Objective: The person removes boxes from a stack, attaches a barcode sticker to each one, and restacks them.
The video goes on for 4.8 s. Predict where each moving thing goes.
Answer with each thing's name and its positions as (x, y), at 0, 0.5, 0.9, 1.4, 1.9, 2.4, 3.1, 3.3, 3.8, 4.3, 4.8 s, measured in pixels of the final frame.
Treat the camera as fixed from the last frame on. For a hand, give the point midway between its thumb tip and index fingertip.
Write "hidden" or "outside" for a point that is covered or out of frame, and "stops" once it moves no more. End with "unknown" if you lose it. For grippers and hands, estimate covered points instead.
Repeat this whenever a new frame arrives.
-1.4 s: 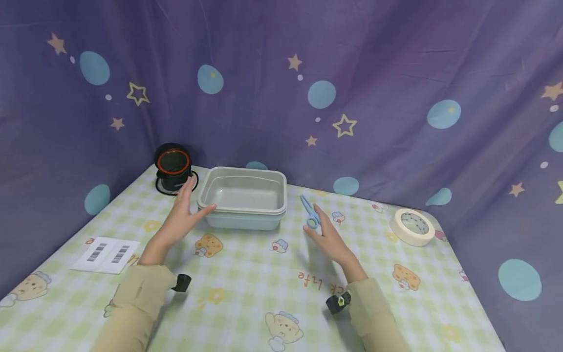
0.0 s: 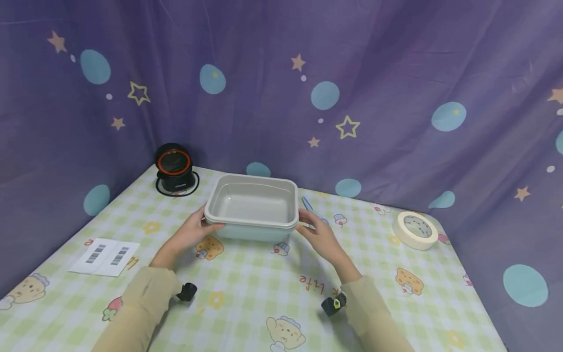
beige plastic box: (252, 204) (266, 215) (270, 219) (273, 218) (274, 214) (299, 196) (362, 222) (360, 234) (350, 249) (349, 244) (348, 243)
light blue plastic box: (252, 232) (265, 246) (269, 250) (271, 251) (272, 251) (270, 236) (258, 229) stops
left hand: (215, 211) (227, 220) (231, 224) (235, 226) (232, 225) (230, 224) (213, 223) stops
right hand: (290, 216) (305, 219) (308, 224) (312, 222) (315, 217) (342, 207) (403, 235) (401, 247) (391, 258) (387, 255) (387, 253)

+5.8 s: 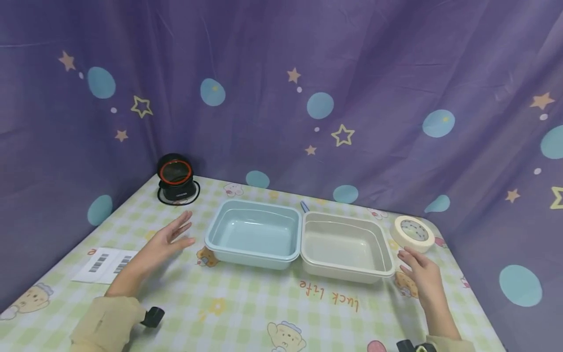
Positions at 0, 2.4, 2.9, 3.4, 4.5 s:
white sticker backing sheet: (107, 265) (122, 266) (132, 269) (148, 273) (169, 257)
barcode sticker: (99, 262) (111, 265) (121, 267) (137, 271) (161, 247)
left hand: (185, 224) (99, 266) (114, 263) (127, 264) (157, 238)
right hand: (399, 249) (407, 243) (388, 240) (378, 240) (352, 238)

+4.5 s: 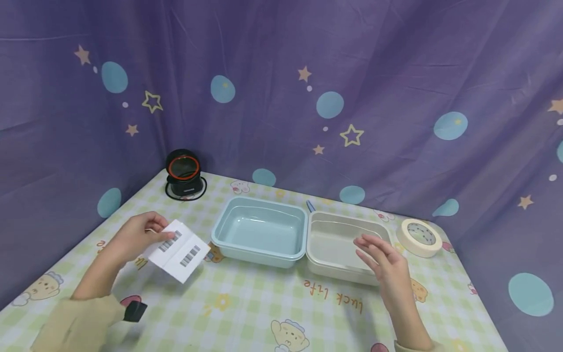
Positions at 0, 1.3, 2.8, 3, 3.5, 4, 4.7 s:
white sticker backing sheet: (177, 251) (281, 261) (315, 233) (314, 238) (307, 238) (309, 242) (293, 240)
barcode sticker: (169, 242) (274, 250) (316, 218) (316, 222) (306, 228) (311, 224) (331, 219)
left hand: (165, 233) (276, 241) (288, 243) (290, 247) (299, 255) (293, 252) (270, 246)
right hand: (358, 240) (291, 253) (326, 227) (323, 228) (300, 247) (310, 238) (343, 225)

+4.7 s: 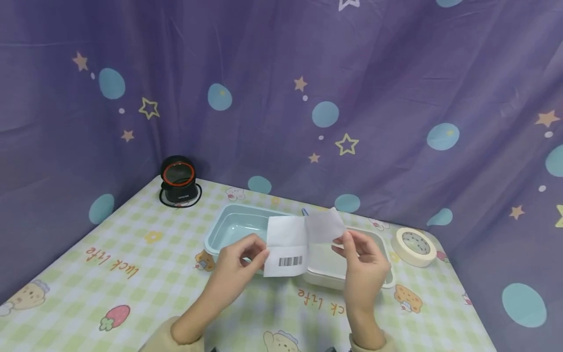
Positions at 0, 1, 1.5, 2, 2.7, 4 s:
white sticker backing sheet: (287, 246) (166, 237) (164, 255) stops
barcode sticker: (325, 226) (363, 236) (366, 237) (355, 231) (338, 233) (339, 259)
left hand: (264, 253) (140, 235) (138, 254) unknown
right hand: (338, 231) (368, 245) (371, 247) (360, 241) (343, 242) (345, 258)

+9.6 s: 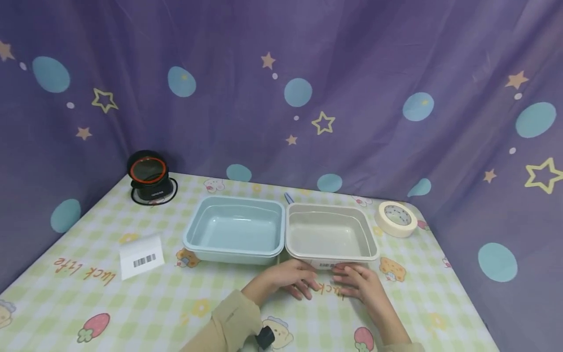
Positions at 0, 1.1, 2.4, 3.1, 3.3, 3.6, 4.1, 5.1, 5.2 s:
left hand: (311, 276) (311, 273) (306, 274) (303, 275) (305, 274) (306, 273) (302, 273) (201, 246) (196, 243)
right hand: (334, 266) (335, 265) (334, 268) (335, 268) (335, 268) (335, 269) (333, 267) (314, 276) (313, 276)

